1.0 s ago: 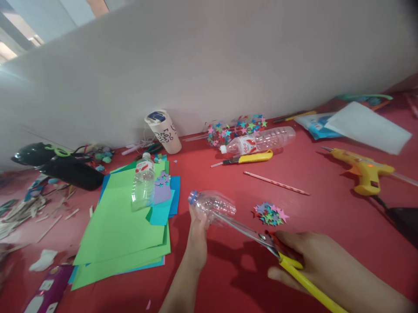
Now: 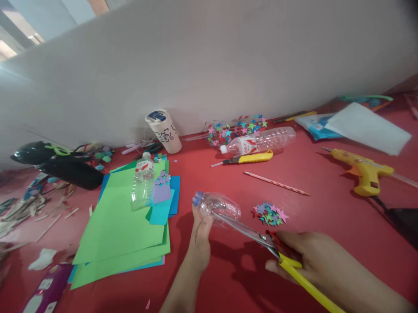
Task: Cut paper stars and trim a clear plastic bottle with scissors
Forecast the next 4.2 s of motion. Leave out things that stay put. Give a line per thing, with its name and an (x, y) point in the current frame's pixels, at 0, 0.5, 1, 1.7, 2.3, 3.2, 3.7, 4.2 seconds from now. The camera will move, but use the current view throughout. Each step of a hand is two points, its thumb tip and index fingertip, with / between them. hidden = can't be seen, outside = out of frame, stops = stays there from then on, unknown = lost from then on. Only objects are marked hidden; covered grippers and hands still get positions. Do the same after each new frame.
clear cut plastic bottle with blue cap: (216, 207) (218, 207) (219, 208) (220, 209) (221, 209) (205, 202) stops
left hand: (205, 211)/(192, 199) (209, 212)/(199, 195) (212, 213)/(203, 192) (212, 211)/(203, 193) (212, 213)/(203, 195) (208, 205)/(197, 188) stops
right hand: (259, 256)/(285, 262) (263, 262)/(284, 262) (258, 252)/(283, 259) (258, 253)/(281, 260) (261, 255)/(282, 260) (265, 262)/(283, 261) (263, 260)/(284, 262) (262, 255)/(282, 262)

